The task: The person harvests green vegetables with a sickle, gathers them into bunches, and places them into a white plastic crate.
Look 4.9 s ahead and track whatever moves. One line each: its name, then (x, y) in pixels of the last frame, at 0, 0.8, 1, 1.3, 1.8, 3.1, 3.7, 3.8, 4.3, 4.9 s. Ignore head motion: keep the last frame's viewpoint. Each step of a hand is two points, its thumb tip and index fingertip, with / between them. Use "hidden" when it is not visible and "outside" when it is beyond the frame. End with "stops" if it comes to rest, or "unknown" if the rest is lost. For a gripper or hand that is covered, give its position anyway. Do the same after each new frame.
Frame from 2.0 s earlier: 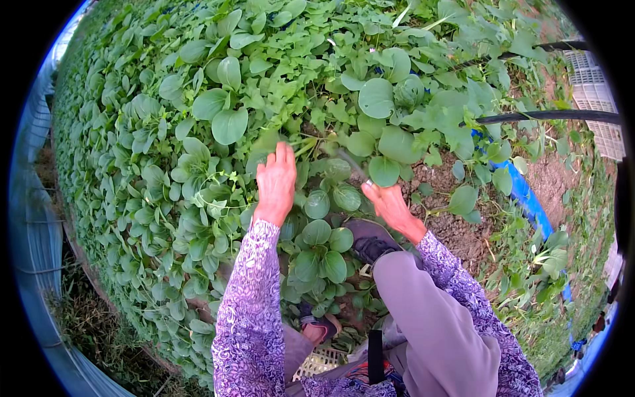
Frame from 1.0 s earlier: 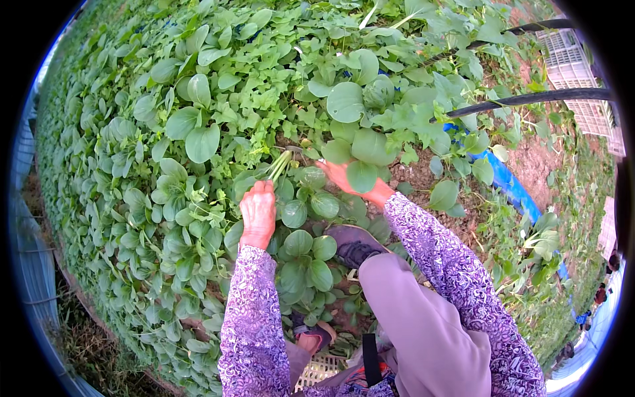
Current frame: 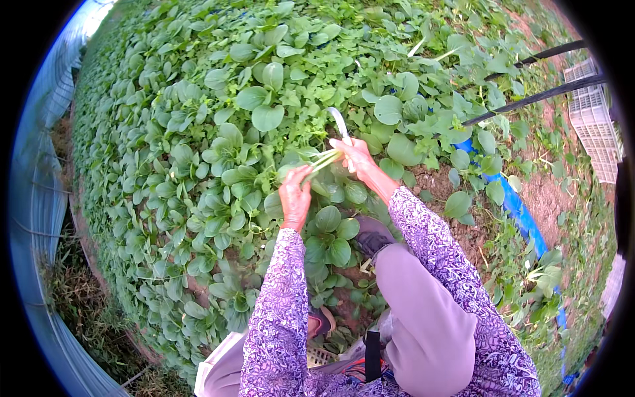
sickle with wooden handle: (343, 130) (414, 102) (389, 131) (400, 121) (492, 109) (256, 207) (310, 157) (362, 148) (374, 252) (360, 241)
bunch of bok choy: (314, 167) (359, 152) (348, 179) (351, 176) (391, 181) (312, 289) (307, 197) (285, 223) (297, 257) (303, 276)
left hand: (309, 182)/(311, 166) (307, 223)/(307, 209) (300, 239)/(302, 227) (296, 253)/(301, 244) (291, 268)/(297, 260) (312, 287)/(325, 252) (307, 214)/(307, 196) (307, 227)/(301, 217) (314, 253)/(315, 248) (317, 273)/(317, 263)
right hand: (332, 143)/(338, 146) (392, 130)/(398, 128) (384, 160)/(389, 160) (391, 158)/(396, 155) (448, 156)/(458, 147) (297, 255)/(296, 237) (344, 197)/(329, 176) (392, 180)/(379, 158) (385, 271)/(395, 262) (365, 252)/(373, 247)

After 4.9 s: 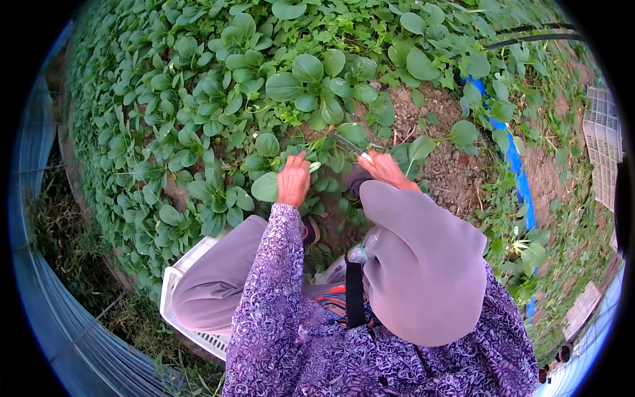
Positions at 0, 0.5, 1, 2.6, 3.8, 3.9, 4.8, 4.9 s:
sickle with wooden handle: (355, 150) (348, 153) (355, 150) (352, 131) (414, 116) (392, 123) (360, 113) (353, 109)
bunch of bok choy: (290, 177) (296, 191) (308, 194) (289, 165) (384, 183) (377, 178) (313, 119) (305, 120)
left hand: (305, 176)/(307, 164) (309, 185)/(311, 177) (321, 185)/(320, 180) (298, 169)/(291, 165) (393, 181)/(379, 151) (394, 186)/(366, 149) (318, 115)/(321, 113) (312, 115)/(314, 113)
right hand: (359, 161)/(368, 160) (360, 168)/(349, 157) (357, 157)/(366, 160) (352, 147)/(358, 156) (388, 151)/(390, 141) (382, 151)/(383, 151) (363, 126)/(373, 131) (357, 125)/(366, 126)

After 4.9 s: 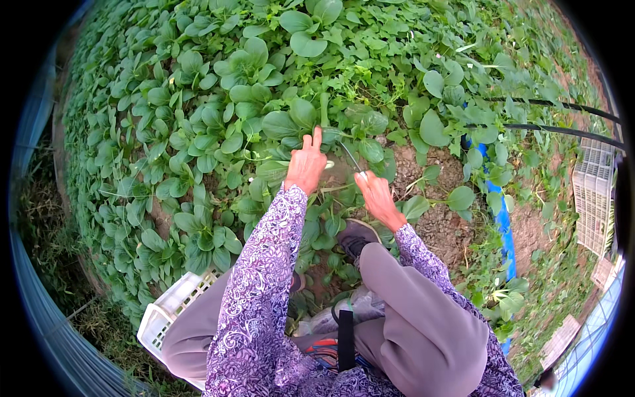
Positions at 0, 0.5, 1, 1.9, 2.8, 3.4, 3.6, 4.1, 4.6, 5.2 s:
sickle with wooden handle: (355, 164) (343, 149) (351, 148) (345, 154) (449, 75) (432, 94) (500, 123) (258, 179) (349, 240) (332, 202)
bunch of bok choy: (304, 167) (295, 169) (289, 173) (300, 162) (212, 281) (165, 375) (224, 311) (190, 229) (278, 244) (279, 233)
loose bok choy leaves: hidden hidden hidden hidden (363, 108) (461, 114) (427, 113) (388, 113) (352, 115) (352, 115)
left hand: (311, 163)/(314, 161) (299, 168)/(310, 161) (294, 174)/(305, 165) (300, 172)/(297, 159) (218, 273)/(195, 238) (193, 393)/(130, 370) (266, 330)/(232, 276) (212, 244)/(199, 206) (276, 256)/(280, 236) (289, 229)/(290, 222)
right hand: (358, 181)/(366, 182) (346, 165)/(352, 165) (357, 182)/(353, 159) (349, 171)/(350, 176) (451, 130)/(427, 114) (444, 169)/(455, 130) (455, 154)/(464, 132) (281, 206)/(293, 200) (352, 256)/(361, 252) (339, 213)/(349, 219)

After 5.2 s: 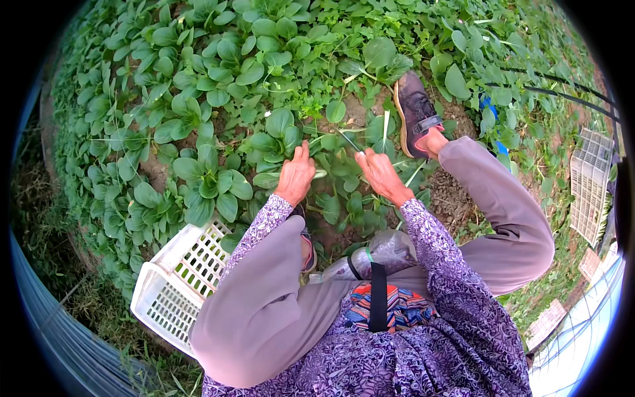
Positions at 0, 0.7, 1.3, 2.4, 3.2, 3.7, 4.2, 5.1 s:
sickle with wooden handle: (352, 144) (348, 158) (328, 122) (433, 127) (343, 161) (306, 155) (305, 162) (261, 63)
bunch of bok choy: (292, 177) (298, 175) (297, 179) (294, 163) (293, 186) (266, 182) (269, 181) (224, 172)
left hand: (302, 173)/(304, 165) (298, 176)/(303, 167) (301, 184)/(306, 168) (303, 169)/(300, 135) (296, 194)/(295, 184) (268, 180)/(270, 174) (268, 186)/(269, 176) (245, 191)/(230, 164)
right hand: (360, 154)/(369, 163) (347, 168)/(353, 172) (333, 143)/(336, 128) (409, 163)/(418, 156) (351, 179)/(359, 174) (311, 168)/(324, 171) (304, 174)/(314, 173) (270, 129)/(278, 105)

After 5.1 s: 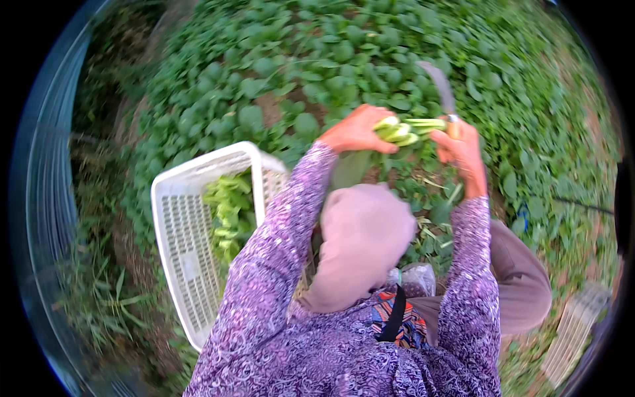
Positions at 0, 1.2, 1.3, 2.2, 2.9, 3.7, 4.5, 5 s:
sickle with wooden handle: (447, 102) (420, 49) (420, 55) (492, 117) (532, 151) (510, 179) (500, 112) (462, 56)
bunch of bok choy: (389, 134) (303, 237) (280, 237) (242, 310) (245, 306) (246, 293) hidden hidden
left hand: (393, 153)/(392, 134) (311, 235)/(293, 219) (297, 238)/(276, 221) (248, 312)/(245, 306) (247, 320)/(239, 324) (252, 291)/(249, 297) (231, 249)/(237, 246) (371, 206)/(369, 204)
right hand: (432, 132)/(436, 127) (390, 118)/(404, 91) (382, 125)/(398, 99) (475, 138)/(461, 118) (514, 165)/(507, 153) (491, 189)/(489, 183) (488, 137)/(485, 143) (487, 54)/(489, 61)

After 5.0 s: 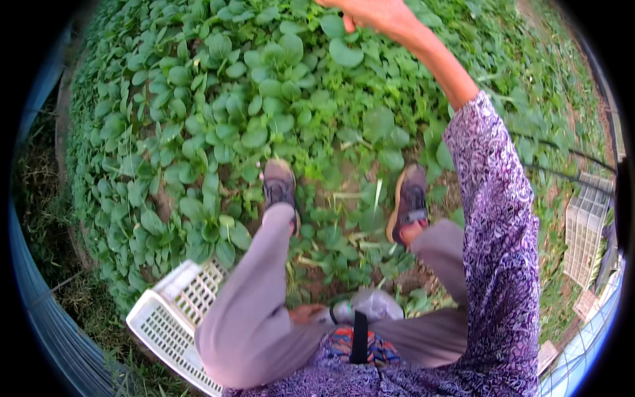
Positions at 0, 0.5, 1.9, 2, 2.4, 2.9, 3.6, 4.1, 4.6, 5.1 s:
sickle with wooden handle: (282, 30) outside (403, 25) (411, 51) (441, 80) (443, 83) (469, 100) (416, 66) (440, 93) (377, 66)
bok choy plant: hidden hidden hidden hidden hidden hidden hidden (318, 39) (318, 39) (331, 48)
left hand: (294, 249)/(293, 243) (306, 222)/(305, 218) (242, 221)/(244, 215) (195, 192)/(194, 175) unknown
right hand: outside/(339, 2) (291, 10)/(300, 13) (411, 43)/(419, 46) (422, 71)/(432, 75) (427, 93)/(433, 94) (436, 104)/(441, 99) (461, 140)/(460, 126) (415, 79)/(418, 92) (434, 99)/(431, 112) (383, 75)/(389, 86)

